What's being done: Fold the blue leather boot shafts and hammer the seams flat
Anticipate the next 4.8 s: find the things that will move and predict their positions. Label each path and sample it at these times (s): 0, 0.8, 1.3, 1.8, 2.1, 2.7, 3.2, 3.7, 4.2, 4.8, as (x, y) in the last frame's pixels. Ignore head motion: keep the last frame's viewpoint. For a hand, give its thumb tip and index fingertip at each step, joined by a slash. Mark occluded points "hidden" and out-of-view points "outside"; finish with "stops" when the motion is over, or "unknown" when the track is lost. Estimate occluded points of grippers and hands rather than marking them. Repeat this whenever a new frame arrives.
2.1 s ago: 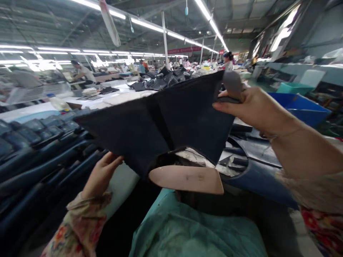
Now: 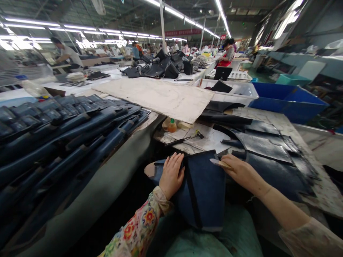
blue leather boot shaft: (193, 189) (187, 183) (187, 182) (187, 179) (186, 178) (186, 178) (185, 180) (186, 184) stops
small grey scraper tool: (217, 163) (223, 197) (225, 197) (240, 190) (231, 177) (213, 175) (193, 172) stops
left hand: (182, 168)/(184, 155) (203, 185)/(209, 174) (213, 182)/(218, 174) (220, 185)/(224, 179) (219, 182)/(223, 176) (205, 180)/(209, 174) (185, 177)/(189, 170) (179, 183)/(183, 172) (173, 178)/(175, 165) (178, 177)/(179, 173)
right hand: (221, 166)/(222, 170) (231, 201)/(222, 185) (231, 201)/(226, 184) (240, 196)/(235, 180) (238, 188)/(234, 174) (220, 186)/(212, 177) (198, 181)/(193, 173) (199, 180)/(193, 174) (200, 180)/(193, 174) (197, 177)/(192, 174)

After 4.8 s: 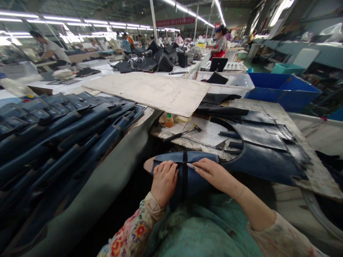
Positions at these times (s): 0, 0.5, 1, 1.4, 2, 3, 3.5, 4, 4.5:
small grey scraper tool: (191, 166) (188, 168) (190, 165) (187, 162) (195, 166) (160, 163) (165, 163) (187, 167) (201, 173)
left hand: (177, 170)/(178, 166) (180, 171)/(185, 167) (182, 173)/(188, 167) (181, 171)/(185, 167) (172, 172)/(176, 166) (155, 170)/(159, 164) (153, 170)/(156, 162) (162, 148)/(163, 147) (180, 137)/(180, 135)
right hand: (196, 169)/(191, 167) (194, 172)/(189, 169) (195, 169)/(190, 166) (192, 165)/(186, 163) (201, 171)/(195, 167) (162, 165)/(161, 167) (167, 166)/(161, 166) (193, 173)/(185, 169) (207, 182)/(200, 173)

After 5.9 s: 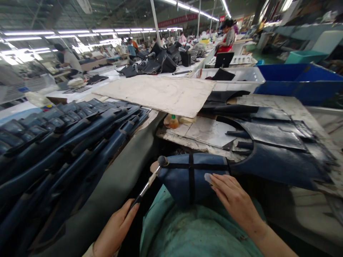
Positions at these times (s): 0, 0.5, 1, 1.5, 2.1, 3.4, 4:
small hammer with black handle: (147, 186) (165, 182) (171, 186) (171, 175) (187, 177) (201, 142) (191, 133)
small grey scraper tool: (208, 178) (209, 178) (209, 179) (209, 178) (209, 178) (210, 180) (229, 165)
left hand: (138, 205)/(141, 203) (153, 199)/(156, 198) (158, 203)/(159, 204) (160, 195)/(163, 194) (174, 190)/(175, 193) (194, 150)/(189, 151) (186, 150)/(188, 145)
right hand: (215, 188)/(209, 177) (216, 188)/(209, 177) (215, 188)/(208, 177) (216, 188)/(209, 177) (216, 188)/(209, 177) (220, 191)/(212, 177) (226, 169)/(226, 167)

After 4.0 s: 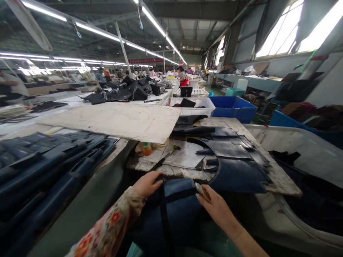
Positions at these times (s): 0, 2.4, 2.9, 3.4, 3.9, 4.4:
blue leather boot shaft: (237, 174) hidden hidden (124, 129) (106, 167) (158, 226)
small grey scraper tool: (200, 189) hidden hidden (194, 35) (152, 122) (187, 172)
left hand: (159, 181)/(161, 174) (170, 191)/(171, 184) (168, 187)/(169, 182) (14, 209)/(36, 196) (30, 241)/(36, 230) unknown

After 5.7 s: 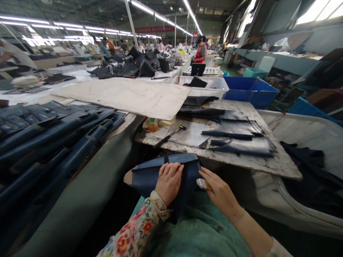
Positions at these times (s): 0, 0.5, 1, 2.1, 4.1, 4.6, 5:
blue leather boot shaft: (167, 182) (167, 176) (166, 175) (166, 182) hidden hidden (160, 171)
small grey scraper tool: (202, 183) (202, 185) (202, 159) (172, 167) hidden hidden hidden
left hand: (180, 173)/(184, 165) (194, 169)/(197, 161) (196, 168)/(198, 163) (161, 181)/(165, 170) unknown
right hand: (209, 183)/(197, 172) (210, 183)/(198, 174) (207, 165)/(204, 156) (176, 174)/(170, 168) unknown

